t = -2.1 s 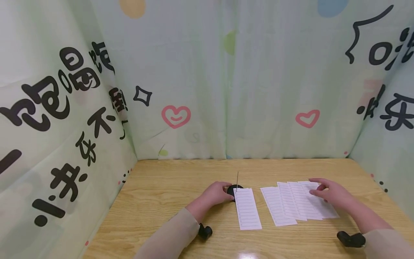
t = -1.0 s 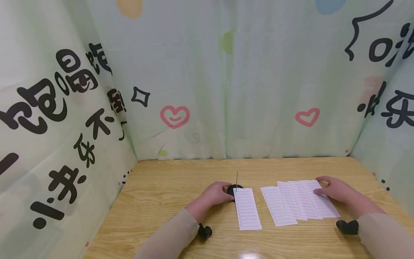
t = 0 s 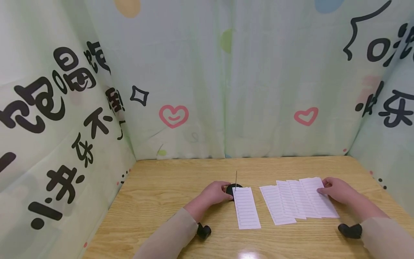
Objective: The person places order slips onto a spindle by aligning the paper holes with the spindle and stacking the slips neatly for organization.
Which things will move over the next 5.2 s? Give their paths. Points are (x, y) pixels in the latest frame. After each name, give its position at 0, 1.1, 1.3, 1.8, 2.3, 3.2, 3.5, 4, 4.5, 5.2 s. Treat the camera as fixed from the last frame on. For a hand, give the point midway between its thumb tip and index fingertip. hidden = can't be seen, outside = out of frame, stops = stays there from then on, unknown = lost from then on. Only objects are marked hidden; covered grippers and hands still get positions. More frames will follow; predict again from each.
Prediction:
white lined order slip: (319, 198) (317, 194) (311, 194) (283, 191) (260, 193) (253, 191) (251, 189) (248, 188) stops
left hand: (236, 189) (237, 189) (237, 189) (237, 189) (237, 189) (235, 185) (235, 179) (238, 169) (243, 169) (243, 168)
right hand: (322, 187) (326, 182) (319, 181) (292, 180) (269, 180) (263, 178) (261, 176) (259, 176) stops

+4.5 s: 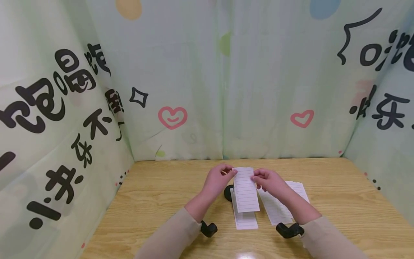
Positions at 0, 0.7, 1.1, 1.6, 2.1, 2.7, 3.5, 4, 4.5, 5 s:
white lined order slip: (246, 189) (244, 189) (243, 188) (243, 188) (243, 190) (243, 198) (244, 207) stops
left hand: (241, 170) (241, 169) (239, 169) (237, 168) (237, 170) (236, 178) (236, 188) stops
right hand: (255, 176) (255, 176) (254, 176) (253, 175) (253, 177) (253, 185) (253, 196) (254, 196) (257, 194) (271, 189)

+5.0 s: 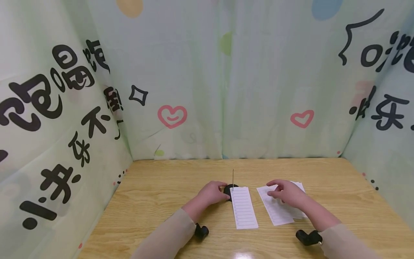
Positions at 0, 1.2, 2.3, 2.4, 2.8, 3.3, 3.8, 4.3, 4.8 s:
white lined order slip: (299, 186) (299, 186) (297, 199) (297, 199) (297, 200) (297, 201) (302, 202) (299, 200) (298, 196)
right hand: (271, 189) (298, 184) (301, 186) (302, 188) (303, 191) (304, 192) (307, 186) (309, 184) (308, 179)

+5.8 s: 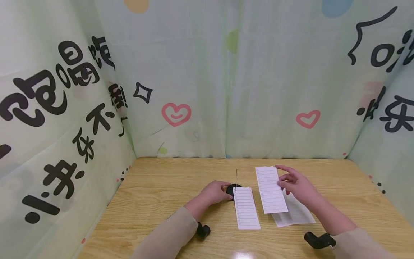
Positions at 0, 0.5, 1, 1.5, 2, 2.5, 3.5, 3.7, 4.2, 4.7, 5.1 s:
white lined order slip: (271, 190) (258, 187) (253, 187) (249, 187) (248, 187) (247, 188) (247, 188) (247, 188) (247, 190) (247, 196) (247, 202)
left hand: (236, 189) (236, 190) (235, 184) (237, 168) (243, 168) (243, 168) (241, 167) (241, 167) (240, 169) (241, 174) (241, 180)
right hand: (280, 173) (268, 170) (264, 170) (260, 171) (260, 170) (259, 171) (259, 172) (259, 172) (258, 173) (257, 178) (257, 185)

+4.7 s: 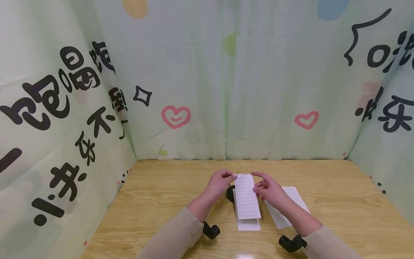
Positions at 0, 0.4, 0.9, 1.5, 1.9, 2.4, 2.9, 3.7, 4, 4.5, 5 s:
white lined order slip: (247, 196) (249, 202) (249, 209) stops
white lined order slip: (294, 196) (294, 196) (294, 196) (294, 196) (294, 196) (294, 196) (294, 196) (299, 206) (297, 206) stops
left hand: (240, 175) (240, 181) (239, 187) (239, 189) stops
right hand: (257, 179) (256, 186) (255, 192) (256, 192) (262, 190) (283, 188) (296, 187) (296, 191) (296, 191) (301, 191) (305, 189)

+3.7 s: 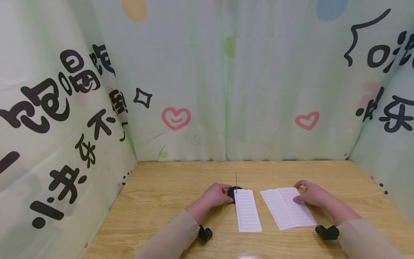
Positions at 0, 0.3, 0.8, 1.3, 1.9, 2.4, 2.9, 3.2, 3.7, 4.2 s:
white lined order slip: (298, 208) (297, 208) (297, 206) (297, 205) (296, 202) (286, 198) (266, 195) (260, 197) (255, 196) (249, 195)
left hand: (237, 192) (237, 192) (237, 192) (237, 192) (237, 192) (237, 192) (237, 192) (237, 192) (234, 186) (236, 171)
right hand: (297, 192) (297, 192) (302, 193) (307, 191) (308, 185) (297, 179) (276, 176) (270, 177) (266, 175) (260, 172)

